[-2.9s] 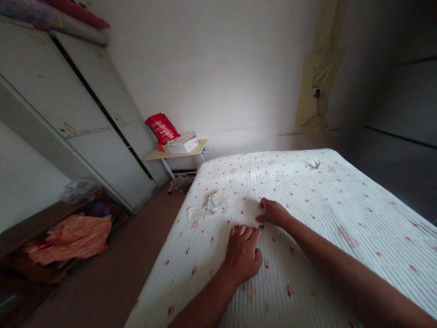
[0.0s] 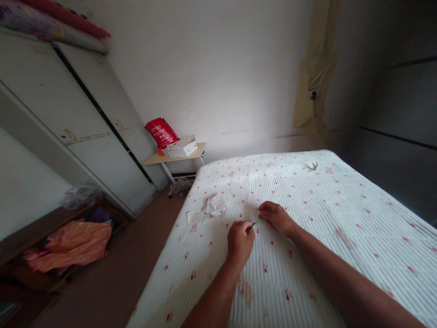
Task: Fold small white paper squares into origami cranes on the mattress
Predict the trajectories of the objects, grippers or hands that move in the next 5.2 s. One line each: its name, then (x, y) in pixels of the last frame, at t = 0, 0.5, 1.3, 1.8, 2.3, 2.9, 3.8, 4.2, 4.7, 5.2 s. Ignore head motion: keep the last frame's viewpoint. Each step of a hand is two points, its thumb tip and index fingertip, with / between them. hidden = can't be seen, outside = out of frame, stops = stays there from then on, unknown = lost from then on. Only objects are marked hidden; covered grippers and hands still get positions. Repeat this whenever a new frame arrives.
partly folded white origami paper: (253, 221) (247, 217) (252, 224) (253, 228) (253, 230) stops
left hand: (249, 230)/(254, 227) (245, 221)/(245, 218) (249, 231)/(250, 225) (249, 234)/(252, 228) (249, 233)/(252, 229) (247, 234)/(250, 232) (249, 241)/(249, 241) stops
right hand: (263, 214)/(258, 213) (259, 215)/(258, 213) (259, 225)/(252, 220) (265, 228)/(254, 227) (265, 231)/(252, 230) (264, 229)/(258, 232) (263, 238)/(258, 239) (261, 236)/(259, 238) stops

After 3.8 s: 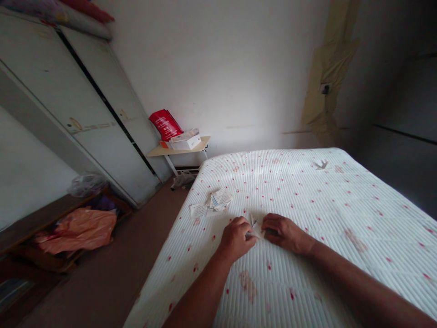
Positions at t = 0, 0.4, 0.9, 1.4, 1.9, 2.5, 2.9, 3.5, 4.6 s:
left hand: (252, 237)/(253, 237) (254, 237)/(252, 235) (253, 236)/(252, 236) (254, 235)/(252, 236) (252, 233)/(251, 237) (250, 231)/(250, 236) (248, 228)/(249, 232) (249, 224)/(248, 227) (253, 222)/(250, 225)
right hand: (268, 235)/(262, 235) (266, 233)/(263, 235) (266, 233)/(263, 235) (265, 231)/(264, 236) (264, 229)/(267, 236) (263, 232)/(265, 234) (261, 224)/(263, 226) (259, 222)/(262, 226) (266, 221)/(261, 226)

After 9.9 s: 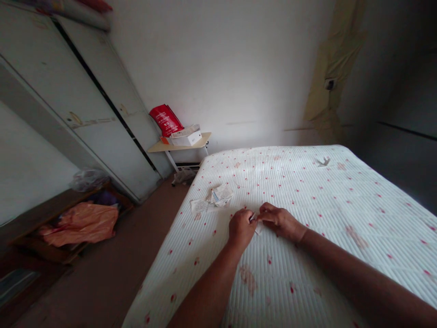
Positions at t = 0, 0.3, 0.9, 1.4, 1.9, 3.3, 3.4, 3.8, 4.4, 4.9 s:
left hand: (254, 219)/(253, 222) (253, 221)/(254, 223) (256, 225)/(255, 223) (252, 227)/(255, 225) (256, 224)/(256, 223) (255, 225)/(254, 221) (255, 224)/(254, 221) (254, 226)/(253, 220) (244, 226)/(249, 224) (245, 226)/(250, 225)
right hand: (265, 221)/(257, 223) (263, 221)/(258, 225) (261, 221)/(258, 227) (264, 220)/(259, 222) (264, 220)/(256, 210) (264, 219)/(262, 221) (264, 220)/(262, 221) (259, 219)/(260, 220) (257, 219)/(258, 219) (254, 218)/(257, 217)

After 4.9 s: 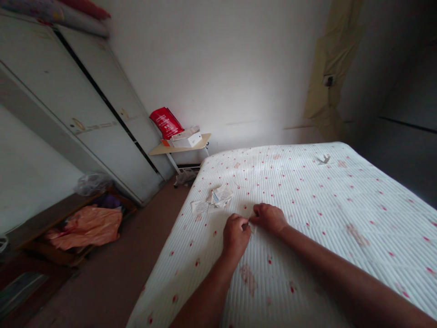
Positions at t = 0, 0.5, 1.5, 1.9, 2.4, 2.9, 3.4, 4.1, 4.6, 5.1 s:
left hand: (245, 227)/(250, 225) (246, 228)/(252, 223) (252, 233)/(256, 228) (252, 233)/(255, 226) (252, 232)/(255, 225) (252, 233)/(254, 227) (248, 225)/(254, 225) (250, 225)/(255, 223) (249, 227)/(256, 225) (250, 232)/(260, 225)
right hand: (254, 218)/(257, 217) (255, 218)/(258, 218) (256, 214)/(257, 216) (254, 217)/(254, 217) (255, 215)/(255, 217) (253, 210)/(255, 214) (262, 220)/(258, 225) (264, 230)/(254, 230) (265, 216)/(256, 218) (255, 212)/(252, 217)

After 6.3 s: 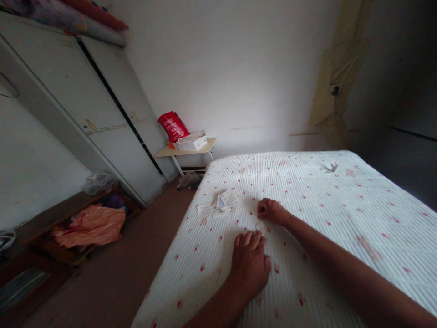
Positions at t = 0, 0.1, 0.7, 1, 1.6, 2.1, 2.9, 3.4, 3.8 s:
left hand: (268, 256)/(268, 239) (268, 256)/(268, 239) (267, 256)/(268, 239) (263, 254)/(269, 241) (256, 227)/(264, 224) (257, 227)/(266, 226) (257, 230)/(264, 223) (260, 241)/(263, 240) (263, 252)/(267, 242)
right hand: (261, 216)/(260, 216) (262, 217)/(260, 217) (262, 217)/(261, 218) (266, 215)/(263, 219) (273, 230)/(264, 233) (270, 235)/(263, 238) (272, 243)/(261, 246) (261, 225)/(257, 228) (260, 225)/(259, 224)

